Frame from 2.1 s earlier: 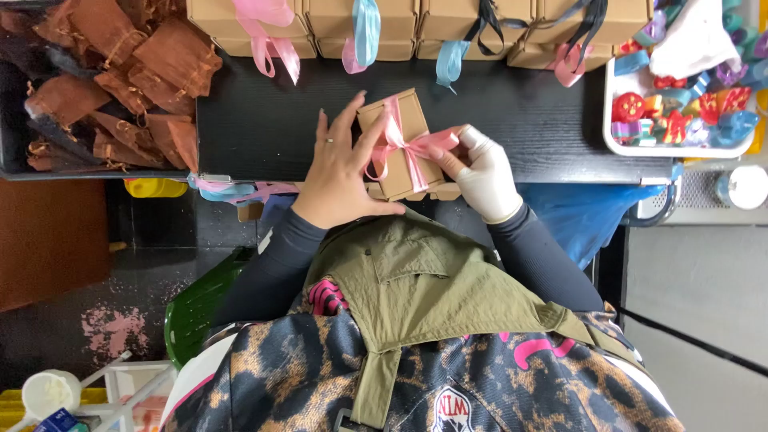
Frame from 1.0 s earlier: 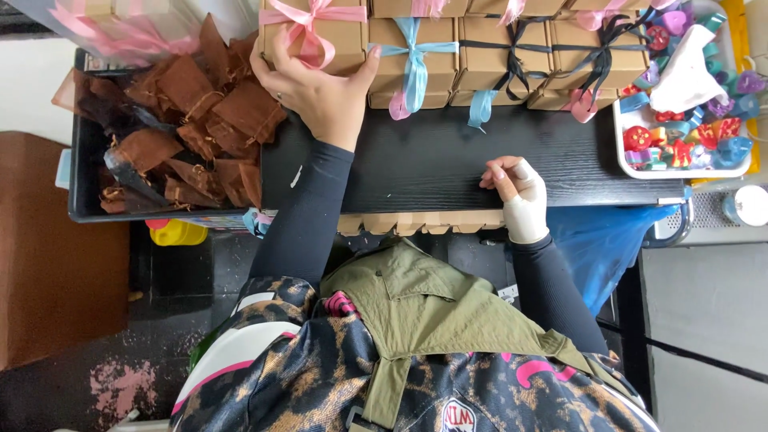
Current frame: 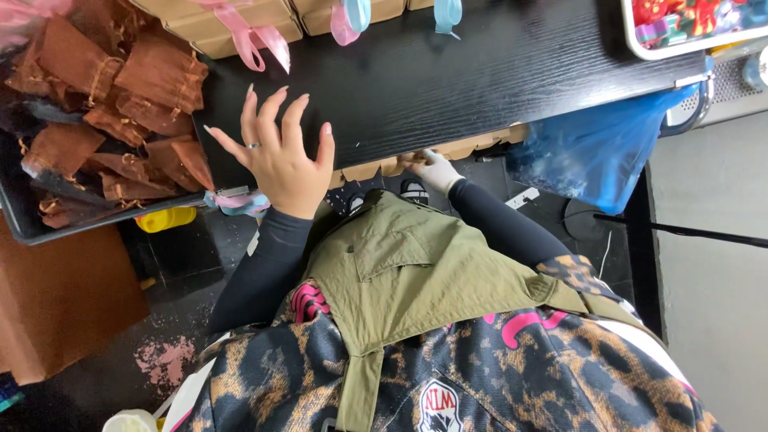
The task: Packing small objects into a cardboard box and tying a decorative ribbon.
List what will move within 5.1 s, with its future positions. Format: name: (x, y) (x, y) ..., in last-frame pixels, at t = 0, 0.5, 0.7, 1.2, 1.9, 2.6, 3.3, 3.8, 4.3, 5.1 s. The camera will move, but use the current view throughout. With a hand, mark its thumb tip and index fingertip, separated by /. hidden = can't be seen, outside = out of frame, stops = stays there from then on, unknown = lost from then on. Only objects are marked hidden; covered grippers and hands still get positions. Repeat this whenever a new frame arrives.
open cardboard box: hidden hidden hidden hidden (405, 147) (410, 37) (421, 35) stops
bunch of blue, black and white shredded paper: hidden hidden hidden hidden hidden hidden hidden hidden (477, 147) (624, 122)
blue plastic bag: (588, 154) (588, 154) (588, 154) (588, 154) (588, 154) (588, 154) (593, 106) (581, 115) (588, 111) (564, 123)
left hand: (325, 123)/(305, 101) (314, 147)/(311, 152) (326, 177)/(326, 180) (277, 151)/(261, 138) (367, 178)/(364, 175) (374, 33)/outside (485, 187)/(491, 168) (477, 165)/(470, 144) (479, 164)/(471, 122) (458, 160)/(461, 147)
right hand: (406, 164)/(407, 154) (401, 155)/(398, 152) (404, 151)/(408, 143) (356, 140)/(349, 132) (449, 151)/(430, 153) (601, 97)/(666, 102) (512, 119)/(498, 116) (471, 170)/(463, 146) (480, 151)/(482, 137) (645, 115)/(631, 120)

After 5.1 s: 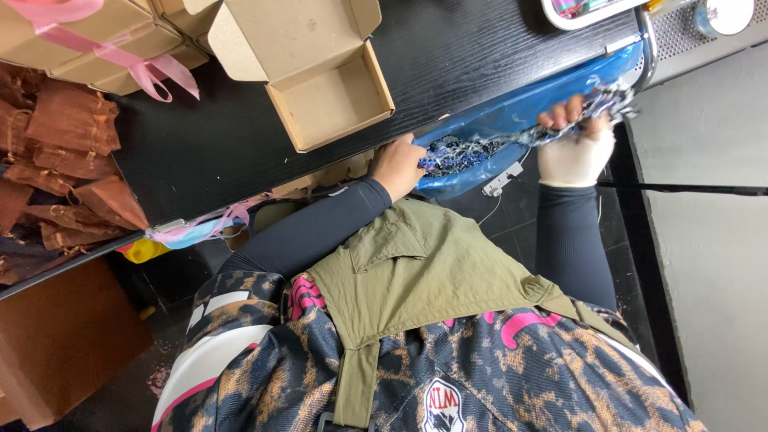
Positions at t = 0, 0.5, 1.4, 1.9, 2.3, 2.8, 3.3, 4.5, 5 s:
bunch of blue, black and white shredded paper: (582, 114) (478, 139) (470, 145) (251, 180) (238, 165) (221, 146) (206, 128) (278, 108) (241, 119)
blue plastic bag: (510, 130) (533, 117) (564, 100) (524, 145) stops
left hand: (422, 171)/(424, 157) (450, 170)/(450, 157) (445, 173)/(448, 170) (289, 92)/(352, 49) (340, 120)/(373, 108) (345, 93)/(359, 68) (323, 131)/(295, 121) (344, 147)/(317, 124) (309, 134)/(285, 109)
right hand: (602, 105)/(589, 112) (508, 114)/(494, 130) (558, 78)/(506, 138) (339, 188)/(319, 118) (321, 103)/(285, 73) (381, 182)/(375, 39) (367, 124)/(373, 102) (368, 160)/(377, 121) unknown

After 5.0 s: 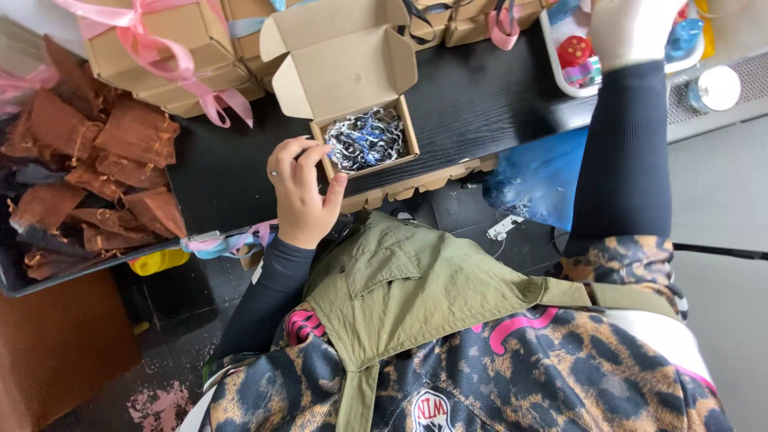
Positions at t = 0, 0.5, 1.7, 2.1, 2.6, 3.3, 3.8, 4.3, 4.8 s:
white tissue: hidden hidden (537, 142) (465, 202) (404, 173) (443, 195) (436, 199) (464, 186) (437, 215)
red flower-shaped candle: hidden hidden (495, 102) (409, 173) (379, 173) (388, 198) (405, 208) (407, 204) (387, 202)
left hand: (345, 170)/(326, 147) (342, 169)/(320, 146) (400, 185)/(379, 145) (422, 195)/(399, 137) (377, 199)/(373, 134) (373, 212)/(401, 158) (396, 235)/(396, 183) (401, 206)/(391, 204) (403, 216)/(380, 187)

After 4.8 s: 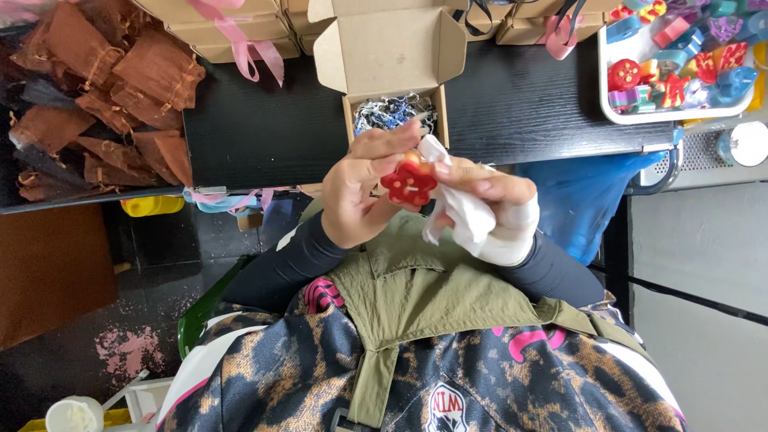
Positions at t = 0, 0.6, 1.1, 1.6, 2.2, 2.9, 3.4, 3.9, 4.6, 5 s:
white tissue: (462, 206) (471, 218) (496, 193) (441, 224) (683, 92) (712, 89) (711, 78) (711, 80) (708, 84) (712, 95)
red flower-shaped candle: (409, 184) (425, 179) (419, 159) (424, 152) (313, 122) (309, 126) stops
left hand: (422, 202)/(407, 167) (445, 220)/(430, 152) (417, 193)/(423, 135) (410, 147)/(455, 155) (343, 141)/(299, 112) (334, 143)/(301, 113) stops
right hand: (488, 191)/(474, 162) (446, 234)/(479, 214) (507, 203)/(530, 163) (428, 221)/(427, 210) (670, 90)/(677, 89) (687, 95)/(702, 85) (692, 80)/(701, 82) (696, 88)/(713, 82) (696, 90)/(707, 78) (707, 94)/(714, 88)

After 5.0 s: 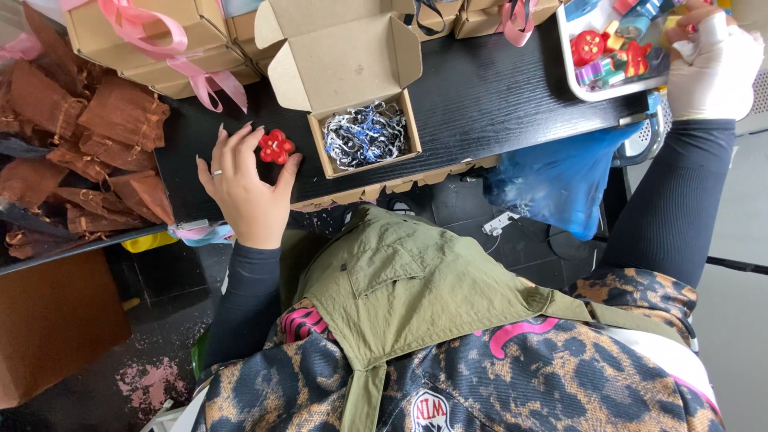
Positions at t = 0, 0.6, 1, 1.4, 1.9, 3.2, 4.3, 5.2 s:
white tissue: (686, 50) (682, 51) (695, 72) (428, 172) (407, 150) (415, 220) (383, 177) (658, 4)
red and yellow bell-shaped candle: hidden (676, 31) (651, 42) (411, 172) (389, 202) (387, 197) (371, 188) (300, 178)
left hand: (297, 158)/(260, 131) (295, 158)/(257, 131) (296, 158)/(244, 124) (345, 199)/(332, 152) (368, 227)/(376, 172) (377, 239)/(360, 165) (379, 220)/(358, 161) (321, 189)/(284, 158)
right hand: (682, 50)/(687, 43) (676, 57)/(685, 34) (666, 34)/(682, 15) (407, 162)/(400, 144) (417, 171)/(425, 90) (403, 178)/(384, 161) (410, 182)/(376, 134) outside

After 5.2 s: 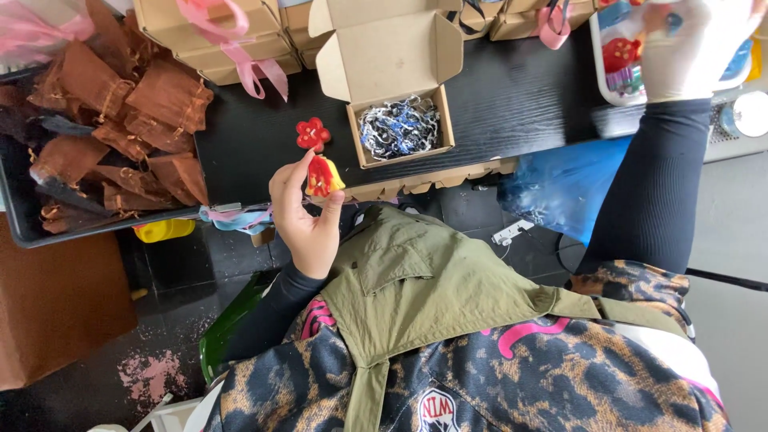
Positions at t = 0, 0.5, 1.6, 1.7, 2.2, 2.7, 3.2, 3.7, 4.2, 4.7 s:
white tissue: (684, 30) (658, 3) stops
red and yellow bell-shaped candle: (322, 176) (290, 173) (313, 137) stops
black organza pouch: hidden hidden hidden hidden (37, 209) outside (86, 147) (61, 152) (131, 147) (331, 223)
brown organza pouch: (66, 158) (66, 158) (66, 158) (66, 158) (66, 158) outside hidden hidden hidden hidden
left hand: (347, 188)/(312, 155) (310, 178)/(276, 159) (94, 118)/(51, 115) (54, 129)/(24, 112) (64, 192)/(33, 197) outside (70, 136)/(60, 137) (1, 158)/outside (94, 135)/(95, 149) (315, 220)/(329, 218)
right hand: (660, 15)/(662, 2) (577, 81)/(577, 58) (544, 70)/(532, 62) (545, 72)/(531, 61) (542, 70)/(529, 59) (546, 71)/(534, 60) (544, 70)/(530, 60) (546, 72)/(534, 62) (550, 73)/(538, 61) (375, 212)/(366, 185)

